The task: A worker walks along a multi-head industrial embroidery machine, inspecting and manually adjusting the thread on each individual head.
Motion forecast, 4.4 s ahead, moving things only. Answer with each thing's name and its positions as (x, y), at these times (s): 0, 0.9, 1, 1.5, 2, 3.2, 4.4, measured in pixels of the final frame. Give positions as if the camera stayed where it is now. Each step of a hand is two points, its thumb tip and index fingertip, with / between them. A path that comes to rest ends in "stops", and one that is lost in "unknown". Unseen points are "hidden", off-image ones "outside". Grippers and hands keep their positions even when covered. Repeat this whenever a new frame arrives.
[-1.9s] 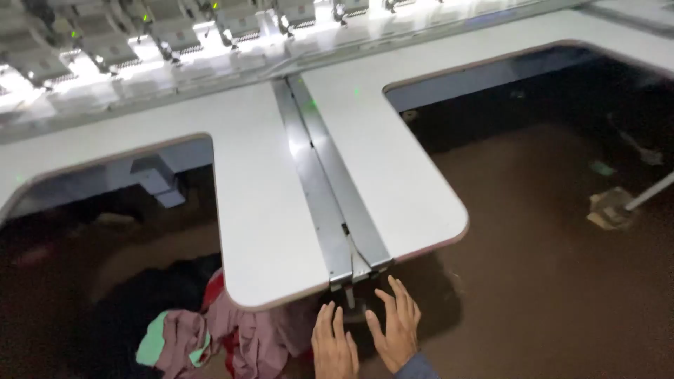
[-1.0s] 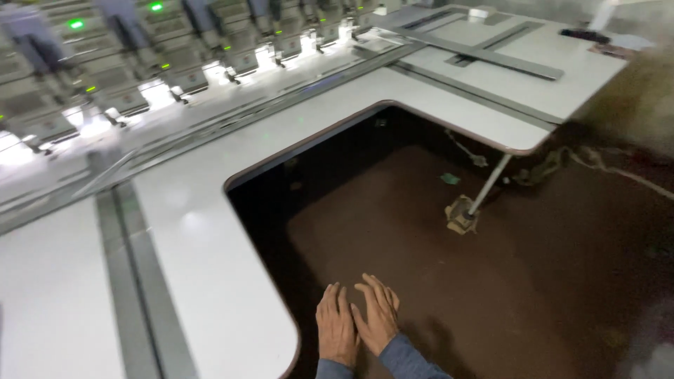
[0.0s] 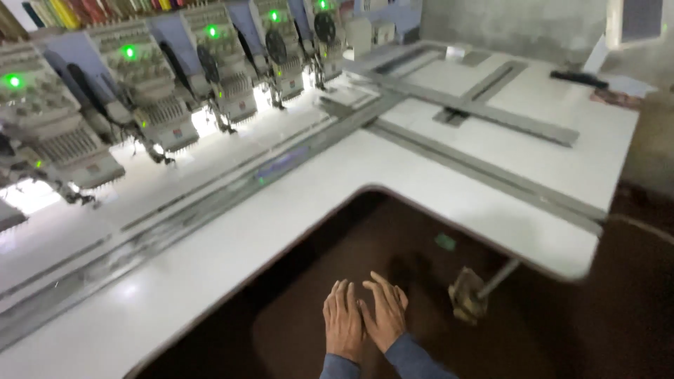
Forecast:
left hand: (358, 303)/(353, 285) (338, 148)/(335, 133) (334, 139)/(332, 124) (327, 112)/(323, 102) (314, 102)/(313, 85) (309, 108)/(307, 96) (311, 124)/(305, 113)
right hand: (363, 301)/(363, 287) (344, 143)/(343, 140) (340, 134)/(340, 131) (329, 110)/(326, 106) (314, 88)/(313, 85) (305, 91)/(310, 89) (296, 71)/(302, 83)

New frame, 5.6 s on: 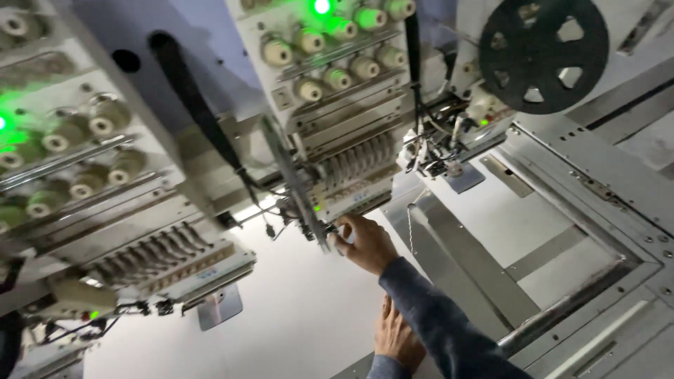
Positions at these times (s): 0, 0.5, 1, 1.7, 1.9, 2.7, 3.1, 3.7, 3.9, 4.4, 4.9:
loose white thread: (411, 237) (402, 246) (390, 249) (310, 293) (310, 293) (302, 298) (296, 301) (304, 329) (307, 339) stops
left hand: (427, 324)/(424, 293) (403, 358)/(401, 338) (393, 359)/(386, 323) (311, 356)/(282, 330) (312, 355)/(290, 325) (307, 357)/(288, 327) (309, 357)/(289, 327) outside outside outside outside
right hand: (331, 236)/(339, 229) (265, 239)/(301, 243) (258, 232)/(281, 234) (248, 235)/(289, 260) (241, 233)/(284, 265) (249, 238)/(286, 248) (264, 242)/(292, 252) outside outside (161, 320)/(171, 314) (140, 329)/(161, 327)

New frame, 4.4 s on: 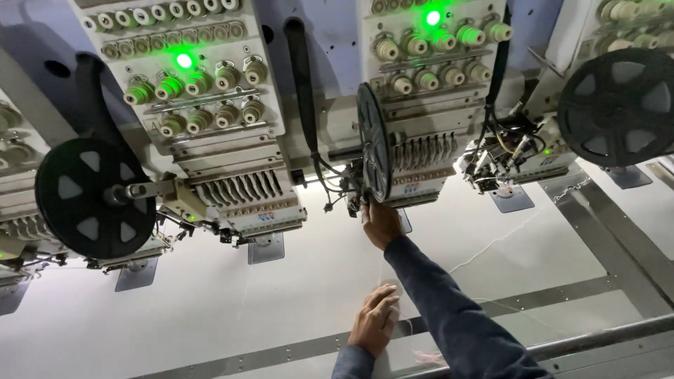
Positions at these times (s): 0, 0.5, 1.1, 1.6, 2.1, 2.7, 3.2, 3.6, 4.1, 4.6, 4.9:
left hand: (394, 310)/(400, 296) (409, 306)/(414, 294) (413, 308)/(420, 295) (343, 320)/(353, 301) (277, 327)/(286, 315) (248, 344)/(254, 333) (251, 343)/(254, 333) (247, 344)/(252, 337) (205, 348)/(211, 345) (211, 347)/(221, 344) (212, 345)/(220, 344)
right hand: (366, 206)/(367, 205) (364, 204)/(371, 209) (363, 193)/(382, 209) (338, 252)/(347, 253) (246, 255)/(251, 253) (211, 236)/(237, 243) (210, 226)/(229, 243) (213, 266)/(229, 267) (191, 274)/(194, 272) (178, 248)/(203, 250) (160, 240)/(193, 247)

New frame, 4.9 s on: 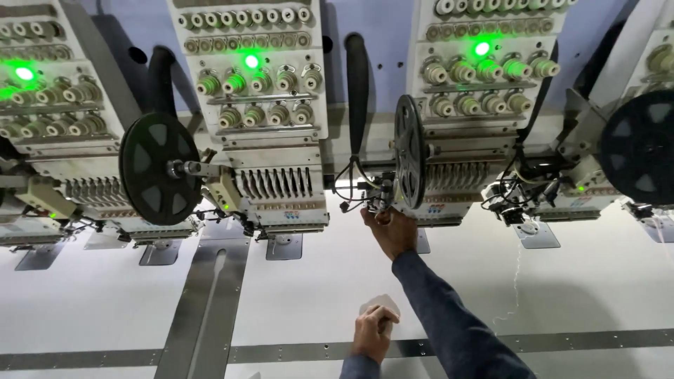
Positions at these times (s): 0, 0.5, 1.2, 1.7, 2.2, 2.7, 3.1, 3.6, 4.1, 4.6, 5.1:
left hand: (385, 322)/(397, 321) (388, 323)/(399, 322) (308, 330)/(316, 326) (320, 322)/(315, 311) (316, 326)/(315, 313) (314, 327)/(316, 317) outside/(340, 373) outside unknown
right hand: (362, 212)/(377, 225) (367, 214)/(384, 229) (262, 252)/(263, 247) (221, 224)/(241, 232) (214, 211)/(241, 220) (278, 290)/(282, 286) outside outside unknown

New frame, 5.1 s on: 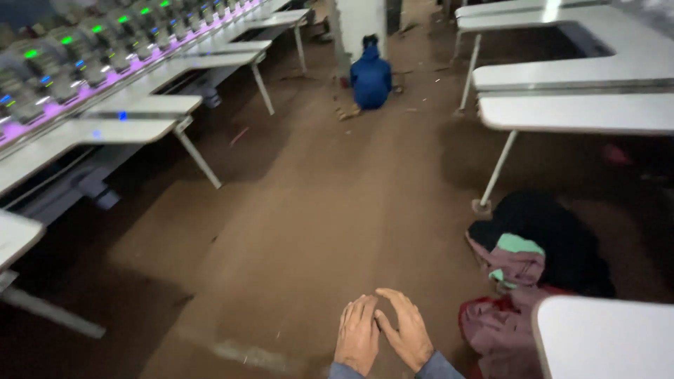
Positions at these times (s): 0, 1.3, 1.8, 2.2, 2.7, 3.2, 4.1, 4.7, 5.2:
left hand: (373, 321)/(378, 299) outside outside unknown
right hand: (381, 314)/(378, 295) outside unknown

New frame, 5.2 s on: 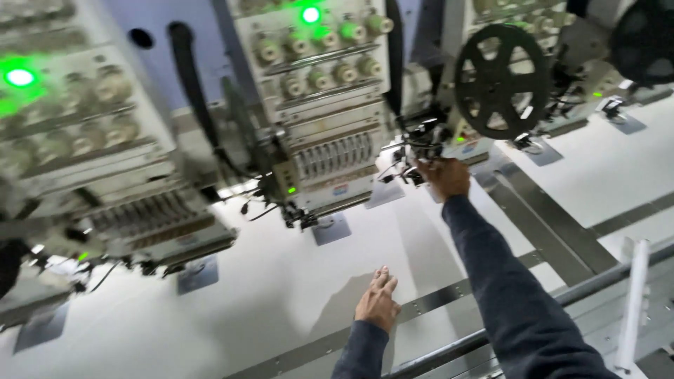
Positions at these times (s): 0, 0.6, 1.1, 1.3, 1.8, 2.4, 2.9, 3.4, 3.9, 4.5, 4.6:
left hand: (394, 307)/(395, 279) (317, 332)/(305, 303) (308, 348)/(286, 308) (307, 348)/(285, 308) (304, 354)/(284, 314) outside/(205, 351) (215, 378)/(196, 342) outside/(196, 340) outside/(196, 341) (213, 378)/(199, 339) outside/(201, 337)
right hand: (412, 160)/(426, 171) (310, 259)/(315, 259) (272, 221)/(296, 228) (265, 214)/(290, 224) (269, 208)/(299, 222) (195, 303)/(201, 302) (116, 285)/(139, 277) (90, 268)/(130, 275) (109, 259)/(153, 263) (121, 254)/(168, 251) (122, 254)/(171, 252)

